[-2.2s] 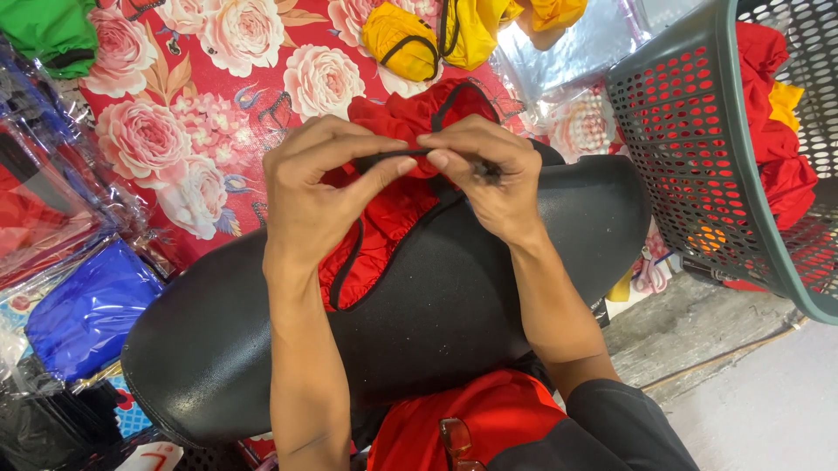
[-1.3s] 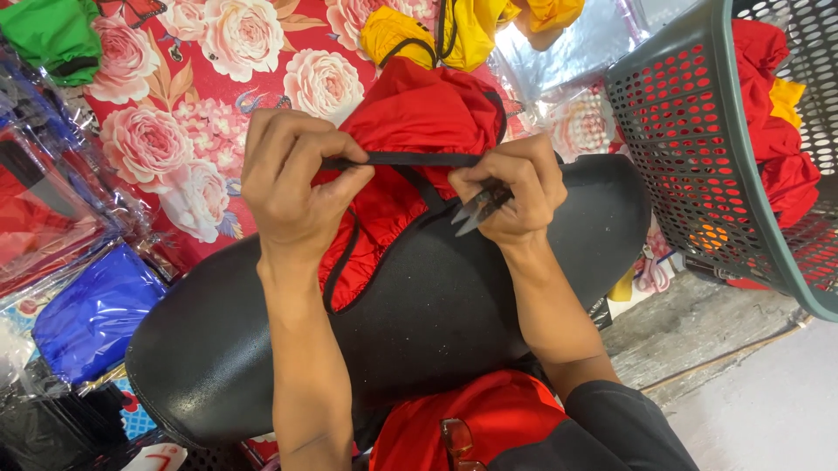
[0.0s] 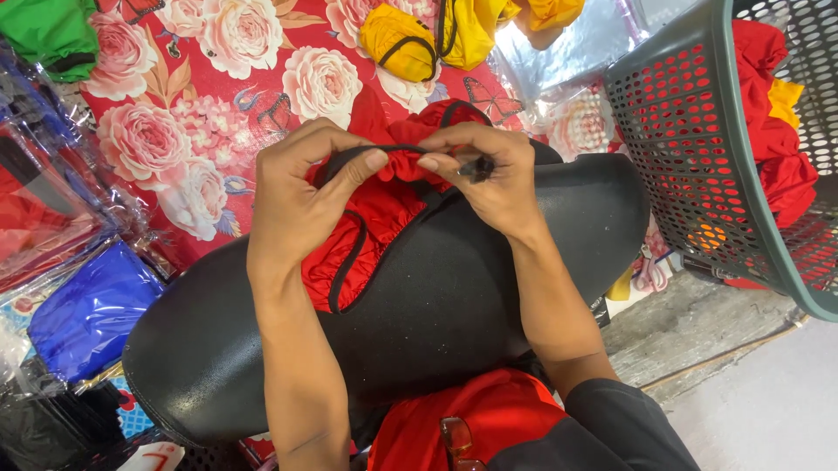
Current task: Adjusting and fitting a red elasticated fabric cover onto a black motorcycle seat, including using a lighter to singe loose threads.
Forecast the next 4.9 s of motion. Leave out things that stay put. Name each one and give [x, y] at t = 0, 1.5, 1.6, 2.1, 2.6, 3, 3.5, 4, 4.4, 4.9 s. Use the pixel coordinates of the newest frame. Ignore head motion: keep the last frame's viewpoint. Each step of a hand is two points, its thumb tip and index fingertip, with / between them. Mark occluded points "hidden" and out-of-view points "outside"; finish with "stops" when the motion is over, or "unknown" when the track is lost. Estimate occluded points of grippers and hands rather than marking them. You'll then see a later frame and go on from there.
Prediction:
red fabric seat cover with black elastic trim: [386, 194] [367, 189] [366, 193] [367, 180] [379, 158] [383, 150] [403, 138] [392, 141] [394, 134] [366, 158]
small black thread snips: [474, 169] [500, 136] [506, 140] [500, 155] [464, 180] [462, 195] [456, 202] [447, 185] [471, 190] [476, 156]
left hand: [386, 155]/[381, 155] [323, 141]/[318, 176] [324, 136]/[319, 176] [334, 136]/[338, 109] [331, 114]/[331, 128] [309, 119]/[316, 142] [402, 133]/[410, 142] [360, 130]/[354, 130] [337, 116]/[334, 112] [337, 157]/[337, 150]
right hand: [423, 161]/[426, 143] [455, 133]/[450, 127] [458, 141]/[451, 138] [451, 155]/[445, 145] [451, 123]/[461, 147] [454, 141]/[462, 161] [423, 164]/[447, 161] [428, 153]/[446, 151] [462, 141]/[482, 167] [428, 150]/[440, 172]

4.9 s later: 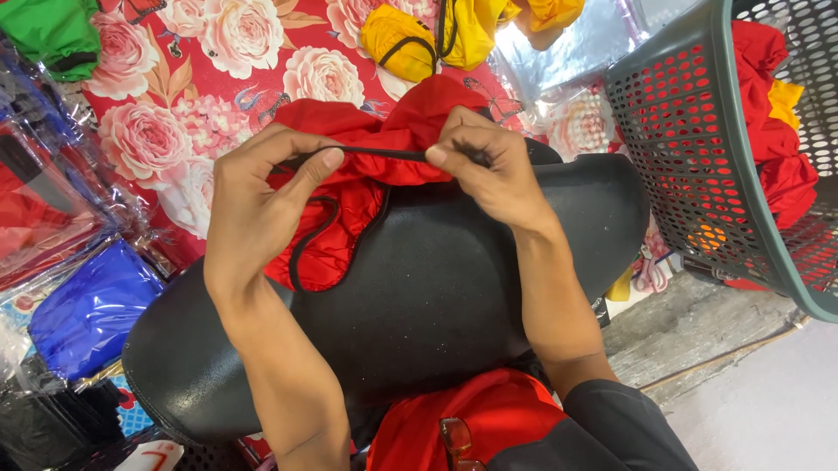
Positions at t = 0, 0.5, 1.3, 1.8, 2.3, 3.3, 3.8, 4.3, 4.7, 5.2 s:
red fabric seat cover with black elastic trim: [367, 157] [374, 159] [387, 133] [407, 115] [415, 121] [396, 137] [411, 126] [402, 101] [399, 91] [390, 105]
small black thread snips: [477, 156] [488, 152] [450, 171] [471, 217] [485, 172] [468, 167] [453, 186] [456, 173] [479, 197] [478, 177]
left hand: [338, 155]/[338, 149] [348, 148]/[348, 155] [333, 121]/[345, 127] [277, 125]/[294, 124] [368, 146]/[364, 139] [396, 170]/[372, 151] [397, 148]/[400, 144] [330, 152]/[334, 148] [282, 129]/[278, 118] [306, 119]/[290, 118]
right hand: [429, 149]/[440, 171] [442, 155]/[434, 159] [435, 143]/[440, 130] [446, 177]/[469, 178] [456, 148]/[463, 131] [420, 174]/[411, 160] [416, 158]/[435, 150] [447, 131]/[457, 134] [472, 136]/[476, 149] [446, 143]/[453, 118]

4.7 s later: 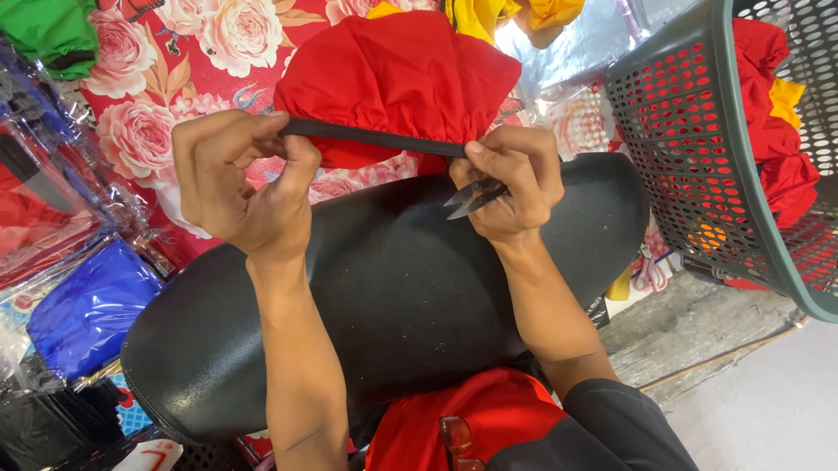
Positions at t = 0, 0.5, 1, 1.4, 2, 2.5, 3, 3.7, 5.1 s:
red fabric seat cover with black elastic trim: [395, 89] [387, 104] [376, 147] [385, 144] [396, 112] [423, 117] [378, 117] [386, 131] [372, 135]
small black thread snips: [477, 196] [476, 176] [507, 144] [514, 143] [480, 205] [455, 196] [465, 178] [467, 222] [446, 186]
left hand: [278, 127]/[273, 116] [302, 117]/[286, 117] [299, 120]/[290, 165] [314, 147]/[323, 131] [287, 142]/[294, 109] [375, 133]/[370, 140] [316, 129]/[297, 148] [277, 119]/[277, 138] [287, 136]/[303, 126]
right hand: [470, 135]/[474, 148] [444, 142]/[451, 117] [456, 126]/[450, 157] [464, 121]/[462, 153] [443, 148]/[457, 164] [410, 154]/[439, 148] [451, 133]/[455, 134] [442, 166]/[466, 179] [419, 151]/[437, 161]

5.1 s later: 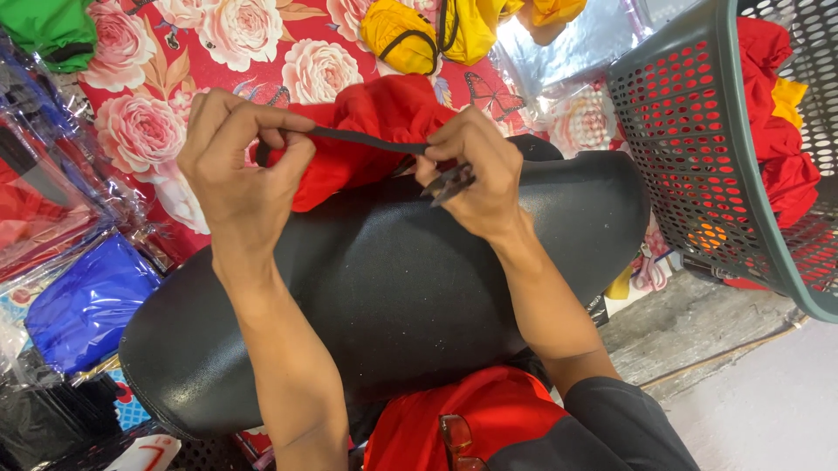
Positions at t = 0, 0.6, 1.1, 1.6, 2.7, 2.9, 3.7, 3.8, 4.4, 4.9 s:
red fabric seat cover with black elastic trim: [373, 131] [401, 109] [368, 95] [377, 98] [390, 86] [363, 83] stops
small black thread snips: [448, 183] [424, 187] [425, 178] [472, 217] [464, 178] [460, 131] [438, 135] stops
left hand: [287, 131]/[303, 121] [350, 130]/[358, 125] [336, 127]/[317, 131] [278, 93]/[256, 104] [412, 135]/[391, 99] [388, 123]/[366, 87] [399, 141]/[354, 80] [392, 143]/[347, 80] [403, 146]/[358, 81] [399, 146]/[358, 82]
right hand: [421, 147]/[439, 157] [391, 155]/[417, 144] [420, 144]/[412, 136] [450, 156]/[465, 170] [432, 142]/[456, 133] [433, 150]/[453, 100] [423, 140]/[429, 103] [427, 139]/[430, 101] [425, 138]/[427, 104] [426, 138]/[422, 108]

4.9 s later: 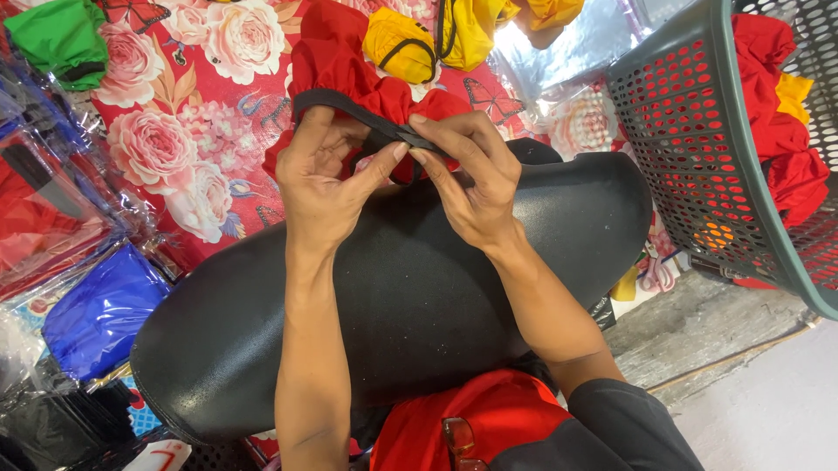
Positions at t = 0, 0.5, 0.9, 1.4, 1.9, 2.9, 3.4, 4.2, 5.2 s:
red fabric seat cover with black elastic trim: [356, 92] [354, 92] [348, 89] [349, 90] [347, 88] [342, 88] [348, 88] [360, 92] [379, 109]
left hand: [394, 152]/[351, 92] [394, 150]/[348, 90] [385, 139]/[358, 103] [391, 134]/[368, 109] [388, 134]/[364, 106] [390, 131]/[366, 101] [390, 138]/[355, 101] [391, 148]/[345, 83] [381, 127]/[392, 113]

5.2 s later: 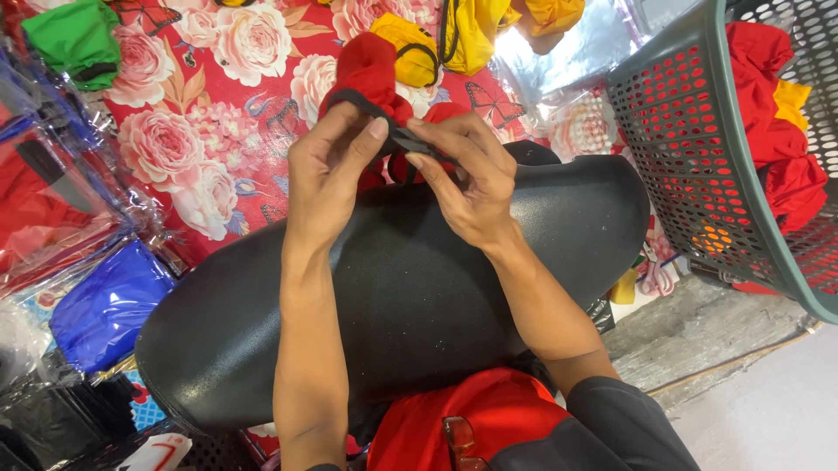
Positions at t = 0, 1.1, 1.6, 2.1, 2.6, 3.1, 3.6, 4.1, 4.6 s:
red fabric seat cover with black elastic trim: [382, 105] [474, 278] [468, 324] [445, 335] [444, 329] [447, 331] stops
small black thread snips: [416, 143] [532, 378] [466, 393] [438, 422] [431, 402] [436, 390] [433, 389] stops
left hand: [384, 121]/[395, 109] [489, 344]/[484, 315] [437, 394]/[439, 390] [412, 406]/[410, 410] [400, 388]/[402, 393] stops
right hand: [408, 148]/[410, 118] [520, 381]/[525, 360] [456, 387]/[454, 380] [430, 417]/[422, 412] [428, 399]/[418, 395] [432, 387]/[423, 380] stops

